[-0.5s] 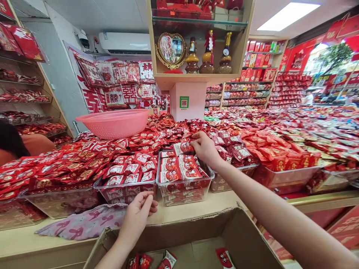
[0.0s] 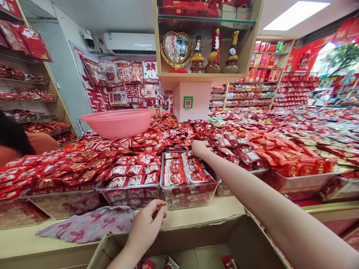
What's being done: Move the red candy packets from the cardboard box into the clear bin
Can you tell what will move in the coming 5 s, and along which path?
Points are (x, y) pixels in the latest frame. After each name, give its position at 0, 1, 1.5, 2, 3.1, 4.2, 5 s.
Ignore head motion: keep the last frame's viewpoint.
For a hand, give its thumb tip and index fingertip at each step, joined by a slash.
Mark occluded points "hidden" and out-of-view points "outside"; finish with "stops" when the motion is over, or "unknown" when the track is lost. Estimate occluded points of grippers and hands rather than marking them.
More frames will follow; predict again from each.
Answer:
red and white candy packet: hidden hidden hidden hidden (178, 210) (182, 229) (184, 240)
left hand: (165, 207)/(166, 206) (168, 215)/(170, 213) (167, 215)/(169, 214) (166, 211)/(170, 218) (180, 213)/(179, 201) (182, 213)/(183, 206) (189, 226)/(187, 206)

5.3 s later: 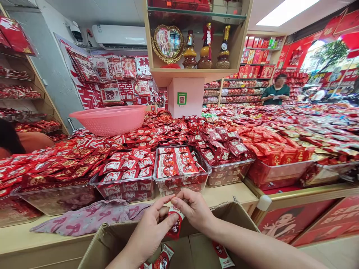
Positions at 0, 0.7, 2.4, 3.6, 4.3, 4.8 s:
red and white candy packet: (174, 223) (164, 201) (191, 150) hidden hidden hidden
left hand: (179, 212)/(177, 196) (167, 199)/(159, 187) (156, 198)/(156, 191) (155, 199)/(157, 195) (157, 202)/(158, 200) (157, 204)/(158, 201)
right hand: (173, 200)/(176, 205) (169, 207)/(170, 202) (189, 146)/(191, 143) (189, 142)/(188, 141) (166, 258)/(169, 266) unknown

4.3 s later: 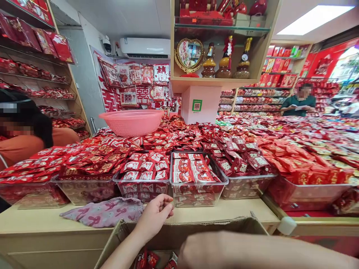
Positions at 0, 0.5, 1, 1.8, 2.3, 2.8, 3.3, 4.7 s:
red and white candy packet: hidden hidden hidden (184, 217) (182, 214) (184, 211) (178, 205) (188, 198)
left hand: (173, 205)/(174, 202) (174, 207)/(174, 204) (173, 203)/(174, 208) (181, 201)/(185, 217) (179, 201)/(183, 213) (178, 198)/(184, 207) (175, 194)/(181, 200) (176, 197)/(177, 201)

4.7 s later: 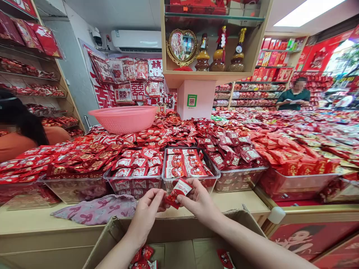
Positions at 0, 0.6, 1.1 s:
red and white candy packet: (178, 194) (202, 154) (202, 157)
left hand: (166, 193)/(167, 196) (169, 200)/(170, 201) (170, 201)/(170, 202)
right hand: (177, 197)/(181, 188) (206, 154)/(204, 148) (205, 158)/(203, 157)

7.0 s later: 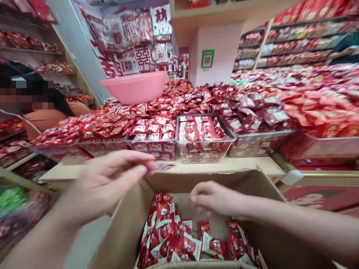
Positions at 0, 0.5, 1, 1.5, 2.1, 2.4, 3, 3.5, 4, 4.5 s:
red and white candy packet: hidden hidden hidden (182, 190) (184, 171) (186, 170) (187, 167) (187, 166) (186, 164) (184, 164)
left hand: (136, 171)/(143, 160) (185, 181)/(193, 183) (182, 188)/(188, 183) (191, 191)/(197, 189) (182, 159)/(184, 154) (185, 162)/(184, 161) (180, 158)/(183, 155) (179, 156)/(183, 154) (178, 157)/(182, 157) (184, 163)/(185, 158)

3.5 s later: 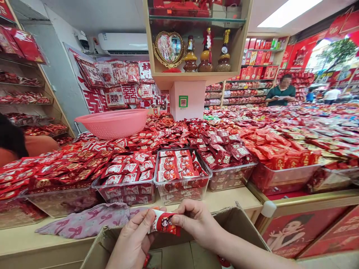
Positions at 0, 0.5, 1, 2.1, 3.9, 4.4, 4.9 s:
red and white candy packet: (165, 223) (165, 218) (164, 218) (171, 186) hidden hidden hidden
left hand: (156, 210)/(162, 205) (156, 211)/(161, 208) (162, 218)/(165, 208) (142, 204)/(143, 201) (143, 210)/(146, 208) stops
right hand: (171, 219)/(177, 222) (174, 207)/(176, 213) (172, 212)/(178, 217) (178, 183)/(183, 190) unknown

